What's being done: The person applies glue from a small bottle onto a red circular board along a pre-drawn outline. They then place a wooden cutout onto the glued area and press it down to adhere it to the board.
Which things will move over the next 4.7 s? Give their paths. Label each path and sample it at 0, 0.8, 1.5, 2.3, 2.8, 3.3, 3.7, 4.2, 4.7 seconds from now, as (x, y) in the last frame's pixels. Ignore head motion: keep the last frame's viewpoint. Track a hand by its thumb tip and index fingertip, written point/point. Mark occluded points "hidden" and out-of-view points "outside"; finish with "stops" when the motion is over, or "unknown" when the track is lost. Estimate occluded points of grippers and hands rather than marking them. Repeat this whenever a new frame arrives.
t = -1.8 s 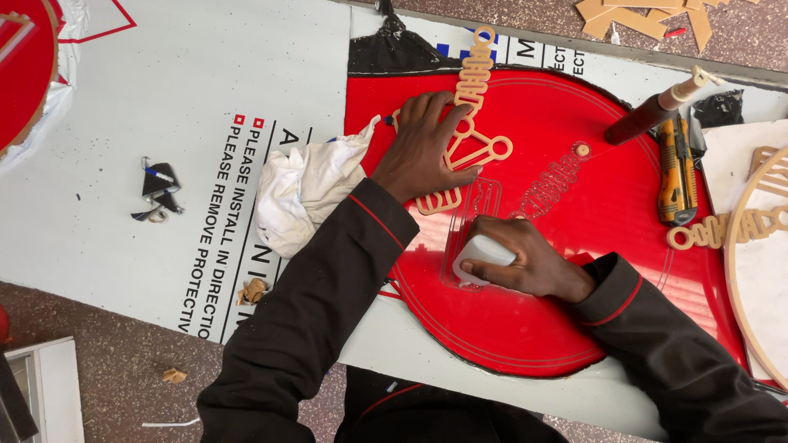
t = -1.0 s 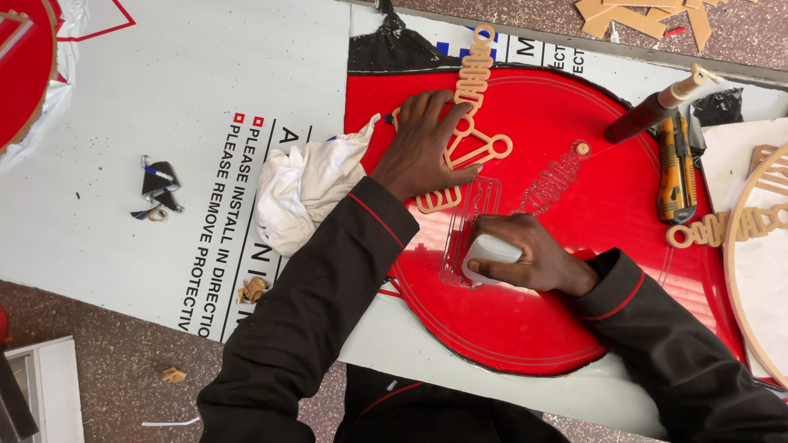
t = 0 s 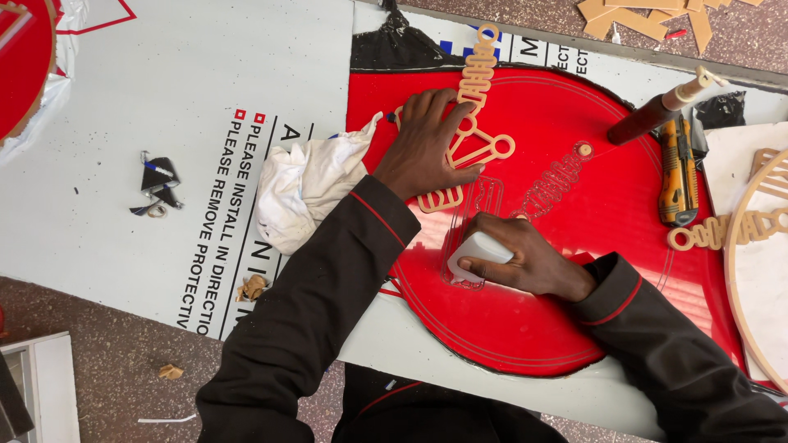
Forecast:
small white glue bottle: (480, 255) (489, 236) (490, 231) (503, 206) (508, 194) (514, 182) (521, 173) (519, 171) (513, 168)
left hand: (481, 171)/(475, 107) (482, 171)/(475, 105) (482, 172)/(475, 107) (483, 170)/(475, 105) (483, 171)/(475, 105) (483, 172)/(475, 107) (485, 155)/(471, 97) (484, 161)/(470, 100) (483, 162)/(468, 101)
right hand: (466, 264)/(469, 254) (472, 238)/(476, 231) (474, 237)/(479, 226) (491, 202)/(500, 198) (494, 190)/(504, 180) (504, 180)/(515, 169) (510, 168)/(529, 167) (508, 166)/(524, 159) (500, 168)/(520, 157)

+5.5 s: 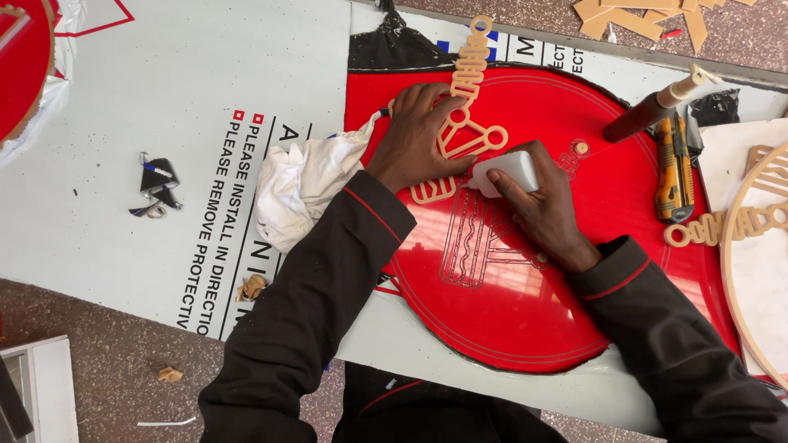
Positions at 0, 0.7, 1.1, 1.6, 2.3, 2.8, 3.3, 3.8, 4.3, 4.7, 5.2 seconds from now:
small white glue bottle: (504, 175) (497, 187) (496, 191) (494, 198) (501, 179) (508, 167) (516, 166) (525, 166) (527, 210) (515, 205) (503, 209)
right hand: (492, 175)/(509, 163) (486, 190)/(499, 174) (484, 193)/(494, 177) (483, 201)/(497, 190) (490, 179)/(505, 168) (495, 167)/(516, 158) (506, 161)/(523, 157) (514, 157)/(534, 161) (522, 198)/(527, 205) (509, 195)/(525, 204) (498, 201)/(517, 206)

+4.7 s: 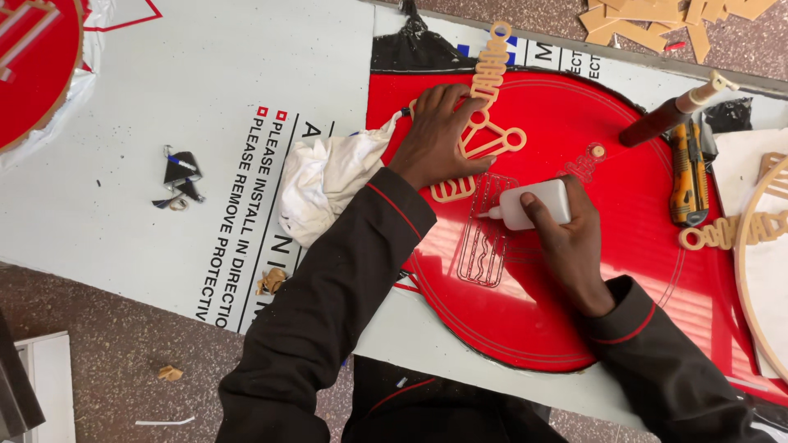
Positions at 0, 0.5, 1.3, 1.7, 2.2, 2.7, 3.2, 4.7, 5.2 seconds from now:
small white glue bottle: (533, 206) (521, 209) (518, 216) (514, 223) (512, 229) (507, 238) (504, 245) (505, 254) (556, 237)
right hand: (528, 195)/(543, 205) (517, 201)/(535, 207) (512, 209)/(528, 213) (507, 217)/(520, 216) (504, 224)/(518, 223) (498, 236)/(512, 233) (491, 244)/(506, 243) (490, 256)/(502, 250) (549, 228)/(560, 230)

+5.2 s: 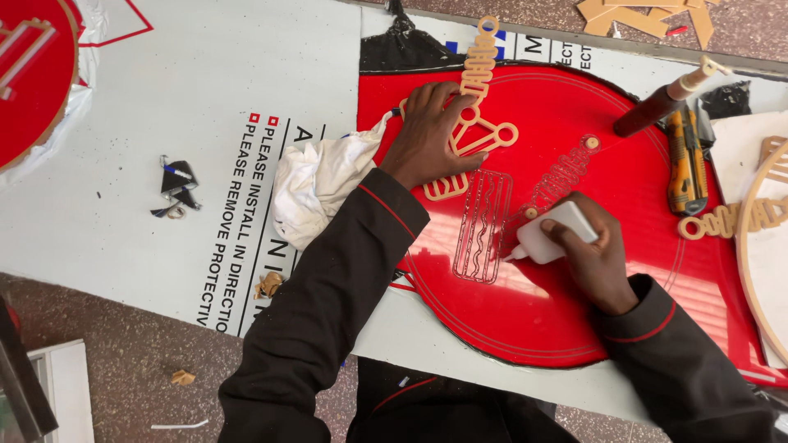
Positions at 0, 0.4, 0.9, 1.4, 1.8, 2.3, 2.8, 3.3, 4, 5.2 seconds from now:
small white glue bottle: (554, 233) (542, 248) (545, 240) (552, 227) (525, 219) (514, 224) (557, 188) (561, 197) (562, 191) (562, 172)
right hand: (547, 224)/(557, 226) (527, 242)/(545, 246) (533, 233)/(547, 236) (544, 221)/(551, 220) (510, 213)/(523, 211) (503, 223)/(520, 224) (555, 175)/(562, 183) (551, 186)/(565, 192) (553, 179)/(566, 185) (553, 163)/(573, 169)

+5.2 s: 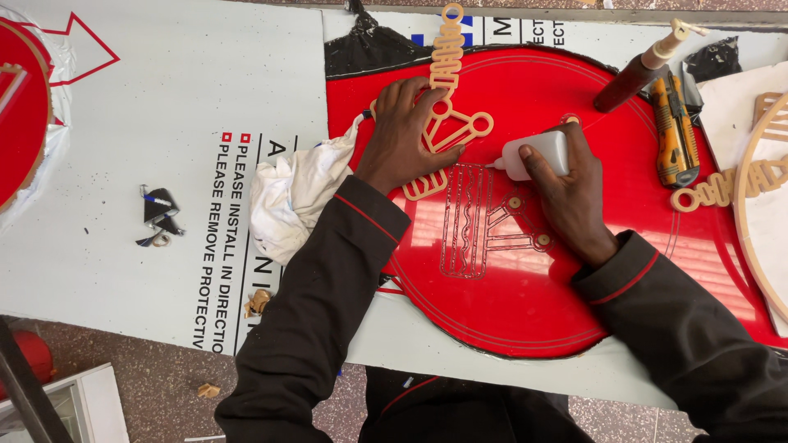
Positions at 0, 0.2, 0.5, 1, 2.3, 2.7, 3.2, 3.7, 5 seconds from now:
small white glue bottle: (534, 156) (529, 156) (525, 153) (514, 153) (486, 99) stops
wooden suspension-shaped cutout: (441, 111) (441, 110) (441, 110) (441, 109) (415, 84) (419, 90) (519, 210) (523, 201) (524, 197)
left hand: (464, 148)/(443, 92) (463, 148)/(442, 92) (464, 148)/(443, 92) (464, 148)/(442, 91) (449, 127)/(417, 62) (455, 144)/(419, 64) (512, 272)/(535, 196) (518, 265)/(537, 184) (467, 155)/(475, 145)
right hand: (525, 148)/(548, 151) (519, 151)/(540, 151) (514, 152)/(542, 149) (503, 152)/(526, 149) (476, 118)/(487, 86) (565, 115)/(574, 65) (557, 237)/(571, 205) (543, 255)/(550, 223) (541, 247)/(550, 219)

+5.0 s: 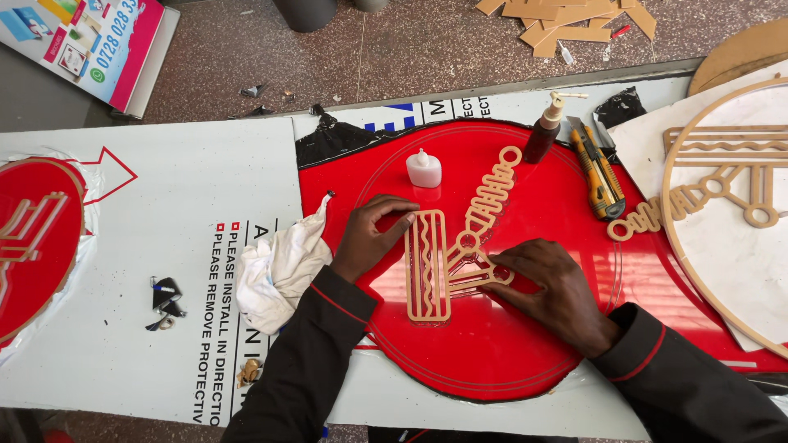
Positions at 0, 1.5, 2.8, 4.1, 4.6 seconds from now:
left hand: (411, 216)/(418, 207) (413, 224)/(422, 214) (414, 231)/(422, 219) stops

